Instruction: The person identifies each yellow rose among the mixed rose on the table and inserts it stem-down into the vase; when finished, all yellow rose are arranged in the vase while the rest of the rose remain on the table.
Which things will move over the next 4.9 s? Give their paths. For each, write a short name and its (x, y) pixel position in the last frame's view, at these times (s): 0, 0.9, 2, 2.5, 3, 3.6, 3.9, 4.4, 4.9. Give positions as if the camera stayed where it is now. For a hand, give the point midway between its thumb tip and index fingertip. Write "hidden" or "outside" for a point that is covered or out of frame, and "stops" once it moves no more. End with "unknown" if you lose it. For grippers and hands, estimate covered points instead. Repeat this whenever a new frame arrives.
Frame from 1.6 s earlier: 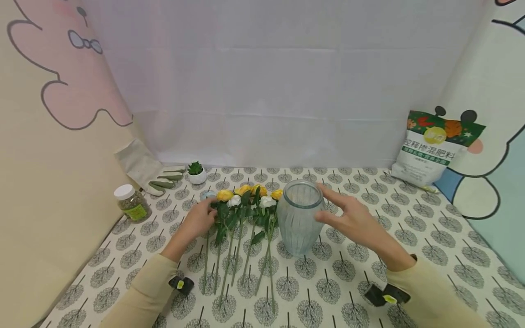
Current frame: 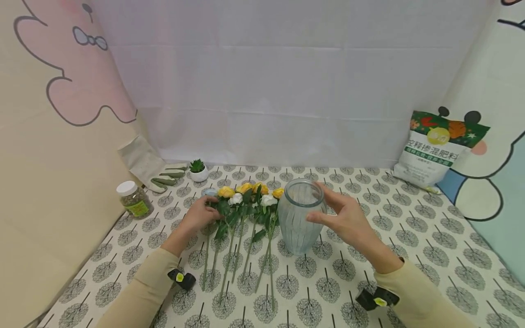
yellow rose with bare stem: (221, 231) (217, 219) (218, 210) (214, 205) (211, 195) (217, 177) (215, 167) (213, 160) (213, 153)
left hand: (218, 207) (215, 197) (207, 182) (197, 174) (190, 172) (191, 150) (186, 143) (183, 139) (181, 132)

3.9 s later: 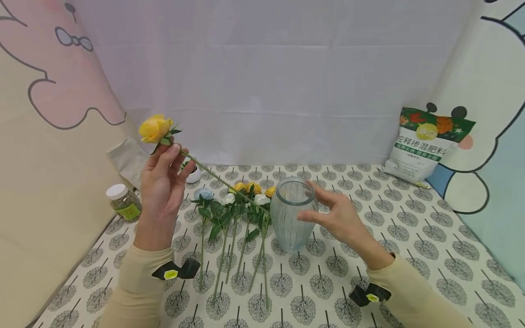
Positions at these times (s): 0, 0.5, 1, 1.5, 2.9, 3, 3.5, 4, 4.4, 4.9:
yellow rose with bare stem: (203, 168) (202, 161) (201, 154) (223, 157) (261, 172) (264, 174) (275, 183) (279, 188) stops
left hand: (174, 144) (170, 140) (168, 133) (194, 137) (246, 158) (249, 159) (266, 167) (275, 176) (276, 178) (267, 175)

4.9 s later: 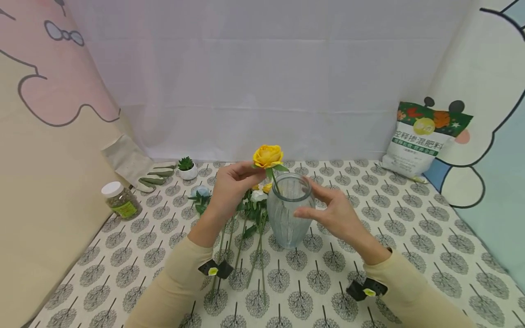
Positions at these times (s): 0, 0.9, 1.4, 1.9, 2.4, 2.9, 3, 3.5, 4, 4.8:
yellow rose with leafy stem: (234, 223) (234, 223) (234, 223) (234, 223) (233, 222) (234, 221) (234, 222) (235, 220) (235, 215) (233, 207)
left hand: (263, 171) (230, 188) (232, 194) (234, 198) (233, 198) (235, 199) (234, 198) (237, 199) (231, 190) (230, 178)

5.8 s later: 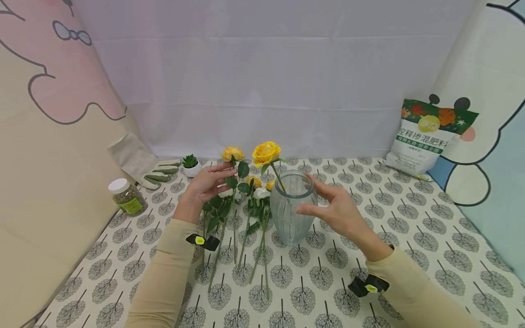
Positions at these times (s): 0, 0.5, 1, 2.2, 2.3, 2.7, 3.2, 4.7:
yellow rose with leafy stem: (235, 195) (235, 187) (224, 169) (213, 150) (216, 151) (230, 154) (249, 160) (275, 177)
left hand: (231, 168) (227, 158) (205, 144) (183, 134) (187, 134) (201, 139) (226, 147) (265, 163)

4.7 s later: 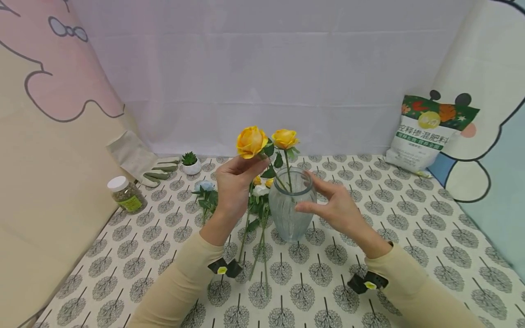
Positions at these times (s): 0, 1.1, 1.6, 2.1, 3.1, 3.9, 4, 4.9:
yellow rose with leafy stem: (274, 174) (280, 176) (283, 177) stops
left hand: (264, 160) (271, 162) (276, 165) (275, 165) (251, 165) (249, 187) stops

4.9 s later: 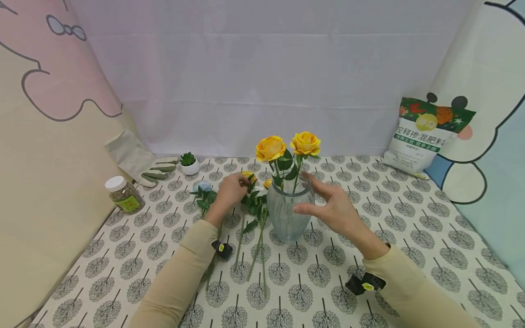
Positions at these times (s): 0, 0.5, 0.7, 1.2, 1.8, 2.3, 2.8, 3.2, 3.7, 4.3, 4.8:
yellow rose with leafy stem: (244, 214) (239, 198) (236, 192) (237, 183) (239, 174) (241, 171) (241, 171) (241, 171) (235, 163) (221, 152) (206, 145)
left hand: (246, 187) (238, 171) (234, 165) (226, 158) (227, 148) (223, 148) (224, 144) (223, 144) (212, 138) (193, 128) (174, 124)

